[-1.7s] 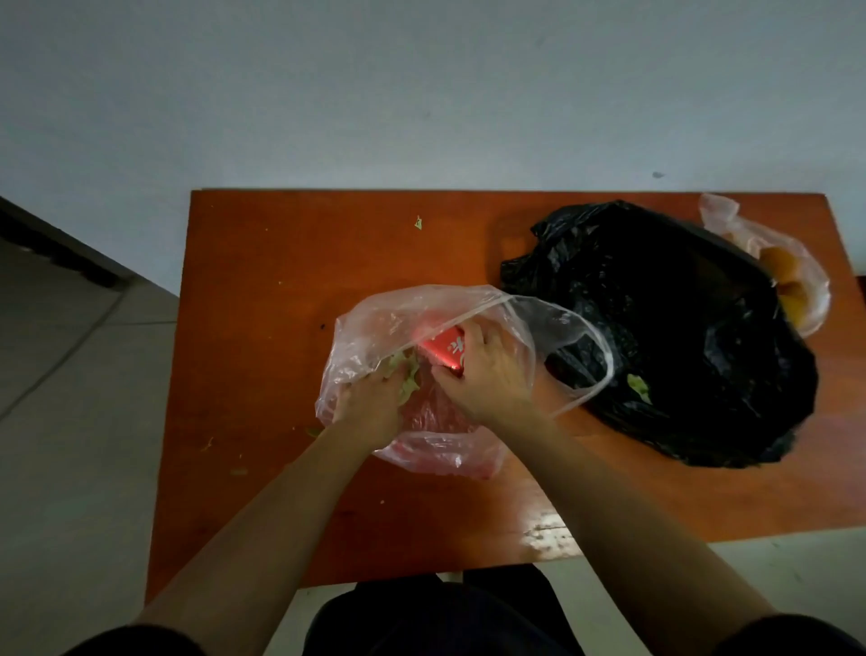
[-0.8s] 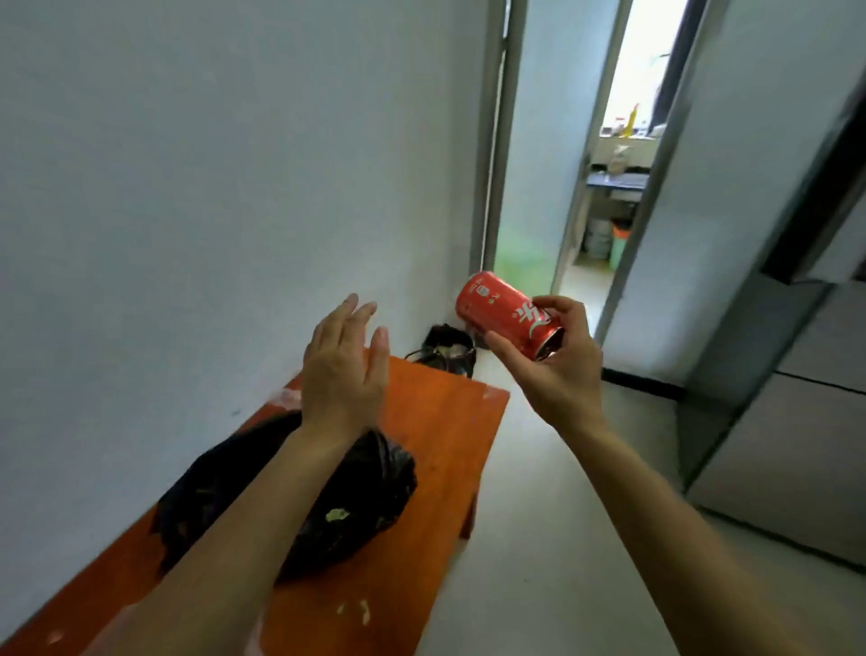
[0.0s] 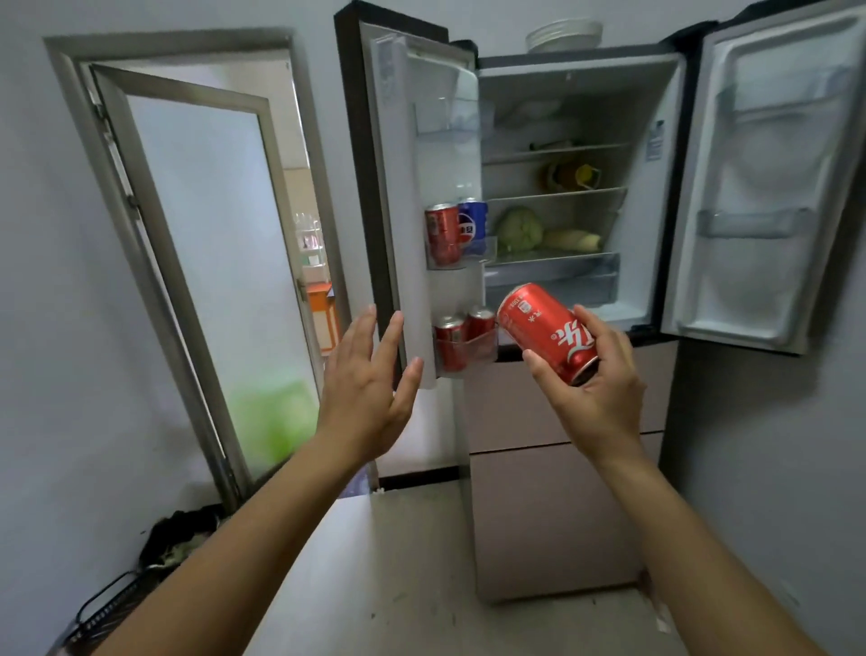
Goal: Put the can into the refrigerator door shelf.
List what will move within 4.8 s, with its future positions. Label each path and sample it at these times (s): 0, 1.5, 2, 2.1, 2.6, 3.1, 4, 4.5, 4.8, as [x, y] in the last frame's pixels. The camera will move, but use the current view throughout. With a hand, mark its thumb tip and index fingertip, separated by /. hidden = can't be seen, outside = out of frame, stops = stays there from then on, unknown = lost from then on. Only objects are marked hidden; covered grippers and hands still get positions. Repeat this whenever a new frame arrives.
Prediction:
red cola can: [549, 333] [419, 106] [420, 115] [425, 112] [425, 112] [425, 112] hidden hidden hidden
clear plastic refrigerator drawer: [555, 280] [555, 280] [555, 280] [555, 280] [555, 280] [555, 280] [548, 282] [562, 292] [567, 297]
left hand: [418, 358]/[397, 310] [408, 179]/[404, 135] [410, 177]/[405, 134] [411, 178]/[406, 134] [490, 198]/[476, 165] [548, 284]/[536, 259] [527, 278]/[522, 261] [539, 284]/[537, 266] [543, 287]/[541, 267]
right hand: [530, 358]/[577, 307] [447, 98]/[439, 99] [448, 105]/[443, 112] [452, 94]/[451, 111] [535, 201]/[534, 189] [593, 274]/[597, 259] [567, 277]/[568, 256] [586, 285]/[589, 265] [593, 291]/[593, 267]

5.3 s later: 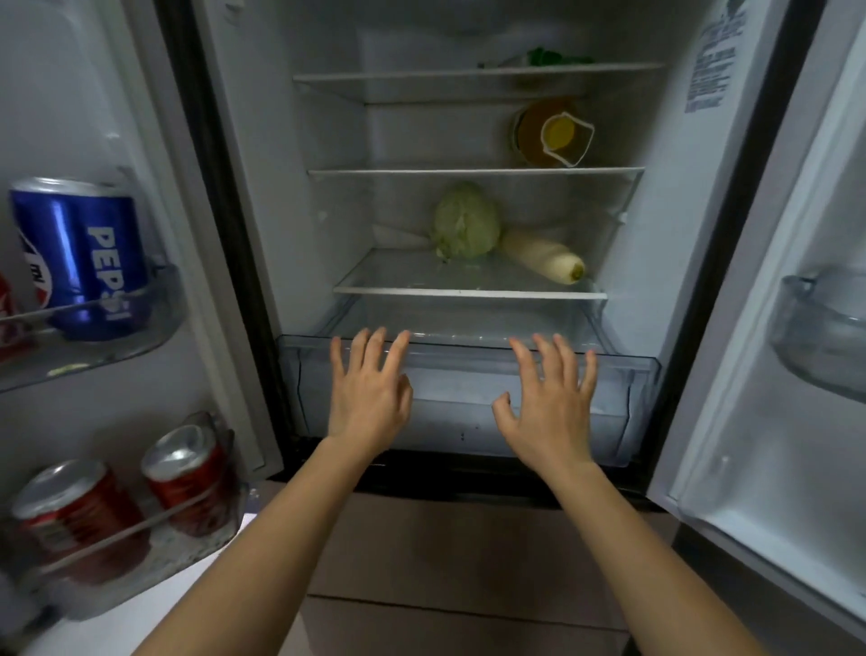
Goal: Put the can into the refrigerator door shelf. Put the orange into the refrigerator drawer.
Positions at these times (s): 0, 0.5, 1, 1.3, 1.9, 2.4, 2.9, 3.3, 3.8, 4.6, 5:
left hand: [399, 383]/[399, 334] [347, 432]/[323, 381] unknown
right hand: [506, 393]/[520, 343] [462, 394]/[485, 342] unknown

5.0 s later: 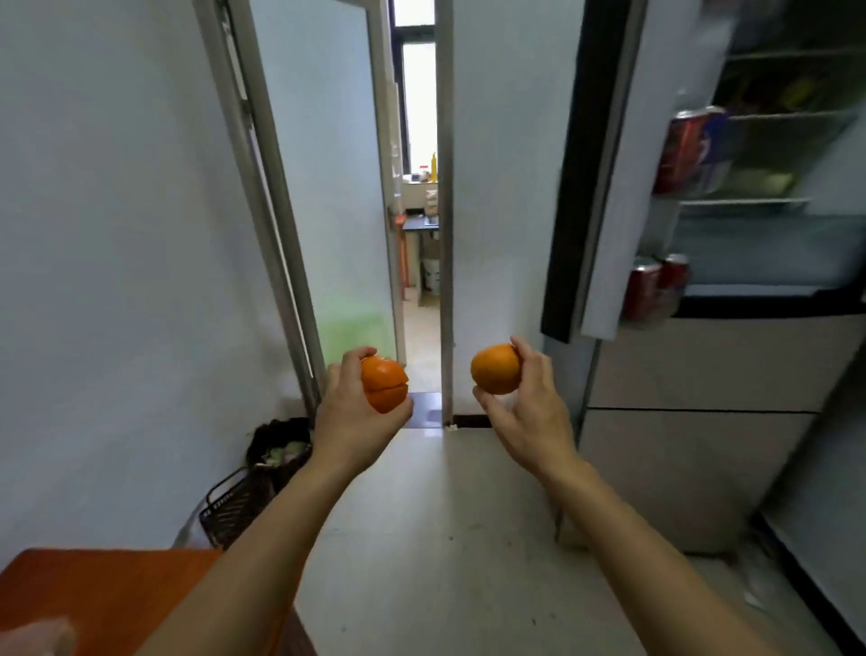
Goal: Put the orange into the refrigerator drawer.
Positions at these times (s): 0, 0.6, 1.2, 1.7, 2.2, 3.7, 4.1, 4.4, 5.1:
orange with split peel: [383, 383] [800, 245] [789, 159] [717, 208] [698, 250] stops
orange: [497, 368] outside outside [756, 202] [723, 249] stops
left hand: [414, 398]/[374, 348] [825, 260]/[804, 206] [814, 171]/[794, 142] [728, 217]/[718, 205] [712, 246]/[698, 239] [745, 263]/[704, 242] [582, 417]/[509, 396] [332, 572]/[248, 572] outside
right hand: [475, 392]/[511, 340] outside outside [757, 208]/[760, 200] [736, 232]/[718, 236] [748, 233]/[757, 201] [581, 338]/[566, 294] [388, 432]/[369, 378] [52, 537]/[15, 507]

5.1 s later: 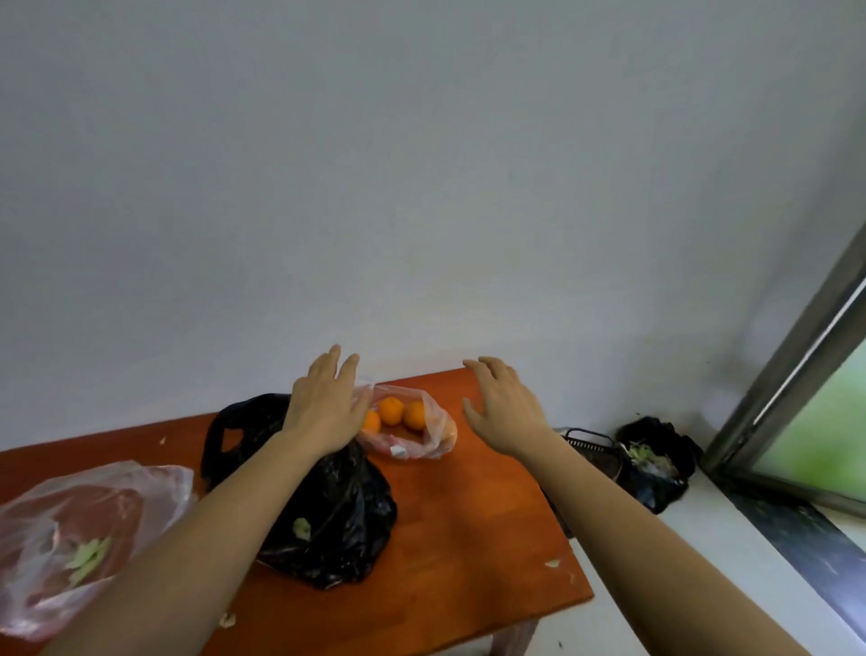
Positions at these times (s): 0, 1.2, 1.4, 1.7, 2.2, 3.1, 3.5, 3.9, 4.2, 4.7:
orange: [369, 422] [370, 435] [370, 429] [368, 387] [400, 288] hidden hidden hidden hidden hidden
orange: [415, 415] [410, 426] [410, 424] [411, 388] [479, 298] hidden hidden hidden hidden hidden
left hand: [369, 387]/[351, 351] [381, 434]/[373, 410] [382, 427]/[377, 403] [382, 388]/[377, 374] [410, 296]/[413, 271] unknown
right hand: [467, 397]/[470, 358] [412, 434]/[404, 400] [414, 430]/[405, 398] [406, 396]/[407, 368] [477, 323]/[476, 286] unknown

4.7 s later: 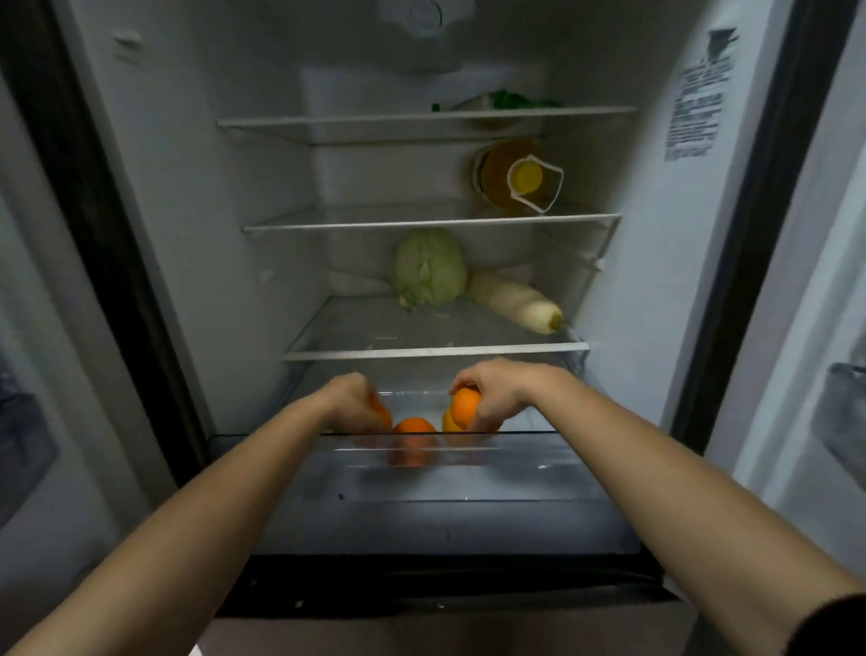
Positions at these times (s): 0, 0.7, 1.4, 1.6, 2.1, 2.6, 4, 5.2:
orange: [375, 413] [367, 487] [367, 487] [367, 487] hidden hidden hidden hidden
orange: [470, 407] [455, 460] stops
left hand: [388, 429]/[371, 427] [382, 403]/[378, 386] [307, 437]/[268, 390] [203, 553]/[163, 477] unknown
right hand: [472, 429]/[450, 392] [440, 401]/[437, 376] [386, 370]/[405, 311] [313, 437]/[343, 355] unknown

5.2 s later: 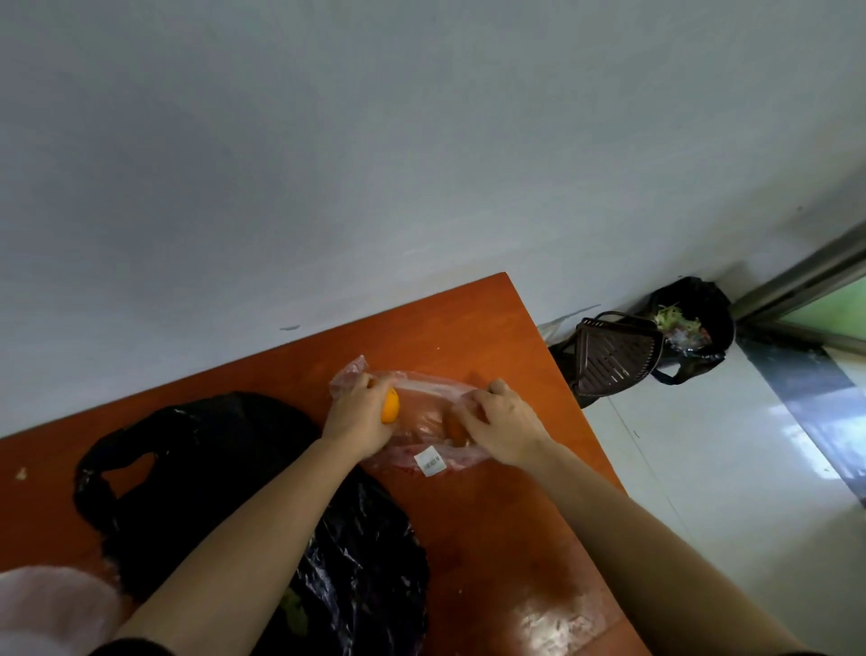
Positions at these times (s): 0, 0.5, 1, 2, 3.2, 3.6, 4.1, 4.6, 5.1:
orange: [384, 404] [399, 435] [405, 444] outside hidden hidden hidden hidden hidden
orange: [459, 423] [481, 434] [486, 436] hidden hidden hidden hidden hidden hidden
left hand: [399, 426]/[396, 374] [414, 460]/[408, 401] [426, 467]/[411, 407] outside unknown
right hand: [456, 409]/[462, 405] [508, 455]/[473, 404] [465, 464]/[483, 401] outside unknown

